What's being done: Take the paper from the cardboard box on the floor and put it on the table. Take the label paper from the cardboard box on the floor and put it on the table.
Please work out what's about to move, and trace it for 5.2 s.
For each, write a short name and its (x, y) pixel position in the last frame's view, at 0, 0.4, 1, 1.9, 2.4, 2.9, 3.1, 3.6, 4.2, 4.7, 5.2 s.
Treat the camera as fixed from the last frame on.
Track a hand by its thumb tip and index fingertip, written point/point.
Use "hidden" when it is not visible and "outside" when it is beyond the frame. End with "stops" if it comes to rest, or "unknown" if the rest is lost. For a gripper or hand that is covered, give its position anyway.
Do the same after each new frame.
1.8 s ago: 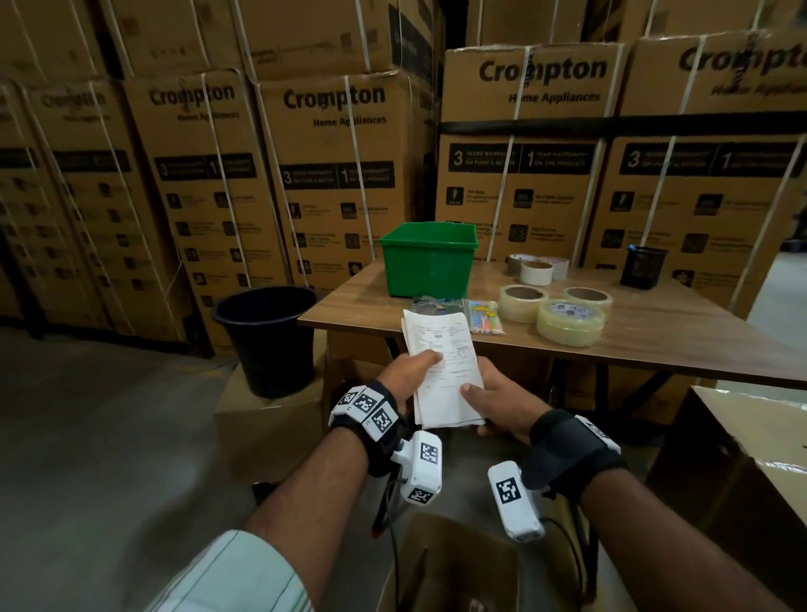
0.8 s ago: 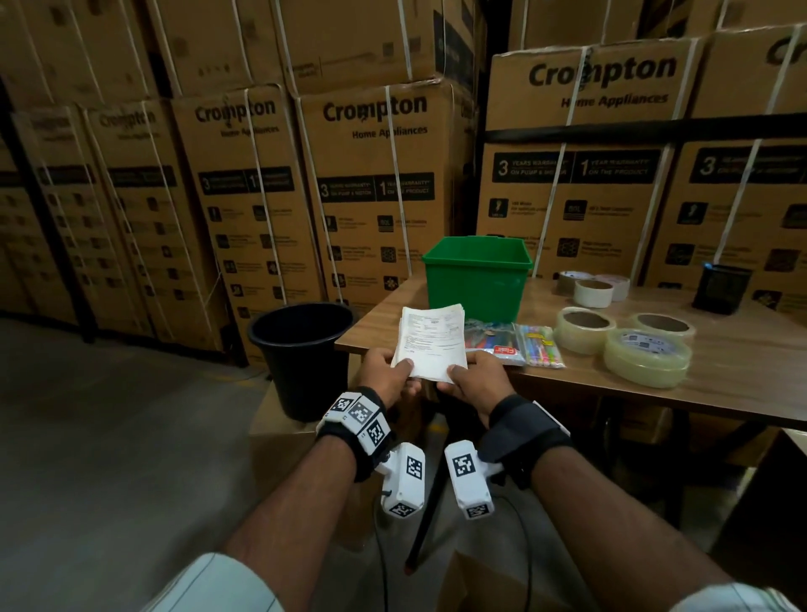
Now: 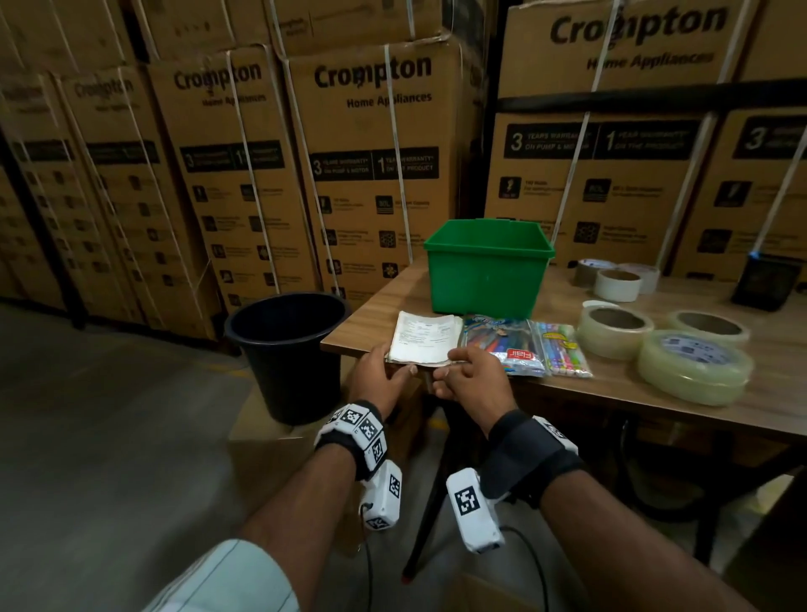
orange and white label roll: hidden hidden outside hidden hidden hidden outside (692, 607) outside outside outside
left hand: (415, 368)/(398, 348) (413, 361)/(400, 346) (448, 407)/(457, 417) outside unknown
right hand: (454, 374)/(447, 357) (457, 384)/(452, 363) (504, 435)/(493, 432) outside unknown

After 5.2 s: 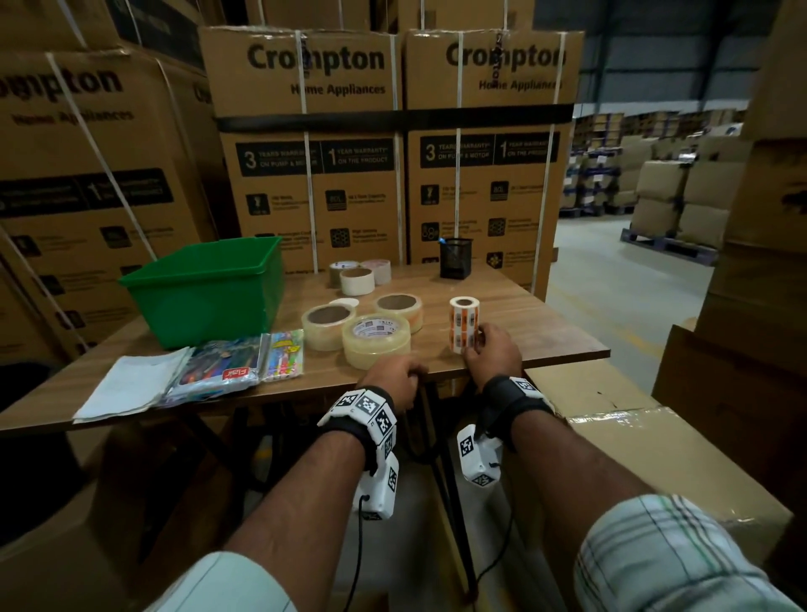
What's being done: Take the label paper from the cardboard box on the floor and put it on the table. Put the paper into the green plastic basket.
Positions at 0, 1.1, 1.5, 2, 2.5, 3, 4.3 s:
small open cardboard box: outside outside outside outside (319, 595) (321, 581) (308, 579)
left hand: (412, 374)/(428, 366) (274, 606)/(292, 604) outside outside outside outside (289, 540)/(289, 511)
right hand: (468, 347)/(472, 334) (349, 598)/(348, 574) outside outside outside outside (337, 549)/(334, 523)

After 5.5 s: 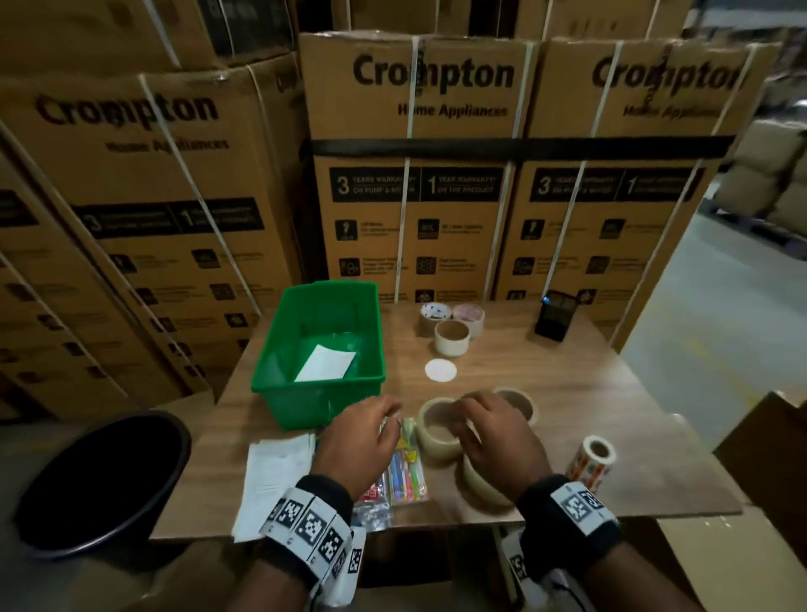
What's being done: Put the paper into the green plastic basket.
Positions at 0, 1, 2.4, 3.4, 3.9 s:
stack of white printed papers: (272, 483) (272, 483) (281, 482) (194, 439) (212, 364)
left hand: (400, 414)/(404, 403) (371, 385)/(378, 382) (246, 499)/(240, 499) (152, 465)/(153, 467) (165, 376)/(175, 378)
right hand: (460, 432)/(459, 423) (424, 420)/(412, 405) (290, 508)/(286, 492) (221, 464)/(232, 439) (218, 363)/(216, 353)

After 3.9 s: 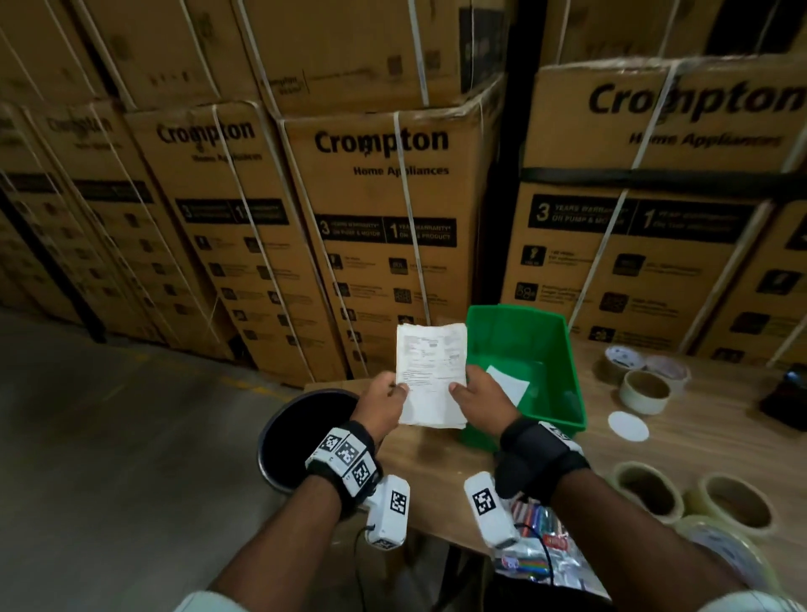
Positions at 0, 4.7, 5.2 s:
stack of white printed papers: (431, 375) (521, 368) (525, 370)
left hand: (404, 381)/(409, 383) (506, 379)/(502, 387) (516, 335)/(515, 339)

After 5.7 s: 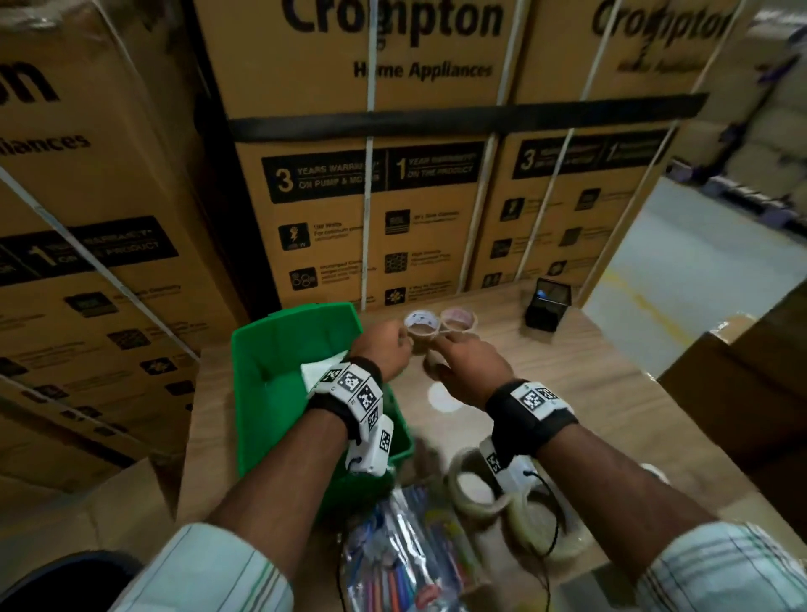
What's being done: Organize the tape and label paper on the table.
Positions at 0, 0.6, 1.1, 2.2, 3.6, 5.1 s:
orange and white label roll: (653, 474) (653, 474) (646, 486) (536, 334) (510, 313) (510, 313)
left hand: (406, 338)/(406, 345) (613, 410)/(605, 406) (620, 452)/(615, 455) (523, 340)/(516, 338) (498, 351)/(494, 347) (471, 475)/(468, 470)
right hand: (436, 367)/(429, 343) (633, 427)/(617, 406) (648, 505)/(626, 462) (540, 327)/(527, 313) (520, 365)/(505, 353) (504, 453)/(481, 418)

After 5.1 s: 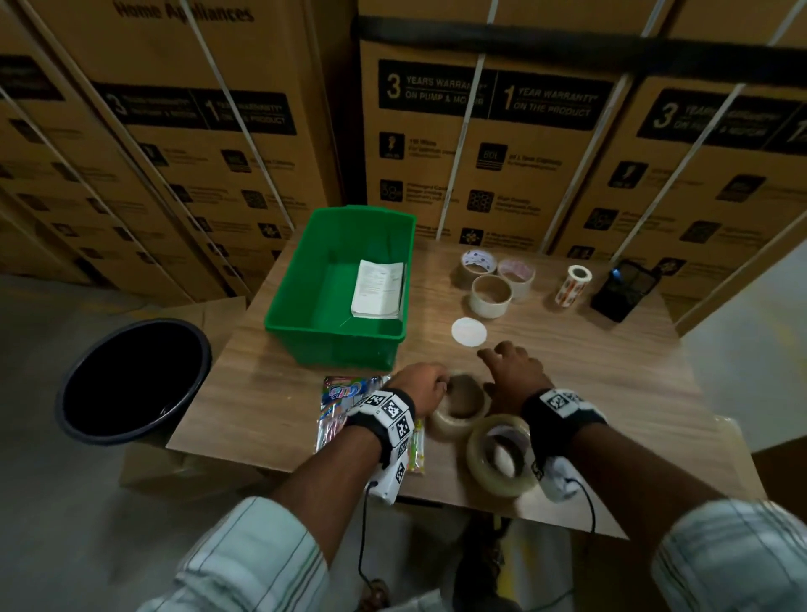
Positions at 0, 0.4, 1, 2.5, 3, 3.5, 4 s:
small white tape roll with brown core: (490, 297) (490, 297) (489, 295) (639, 371) (648, 379) (657, 374) (657, 374)
small tape roll with pink-printed core: (514, 276) (514, 276) (529, 291) (695, 422) (696, 418) hidden hidden
left hand: (443, 383)/(446, 382) (476, 347)/(478, 346) (502, 305)/(506, 297) (671, 382)/(661, 382) (648, 372)/(658, 369) (510, 293)/(517, 288) (474, 291)/(477, 287)
right hand: (486, 386)/(481, 351) (506, 302)/(501, 266) (538, 303)/(529, 291) (675, 427)/(685, 432) (681, 401)/(690, 403) (543, 292)/(538, 275) (494, 289)/(484, 274)

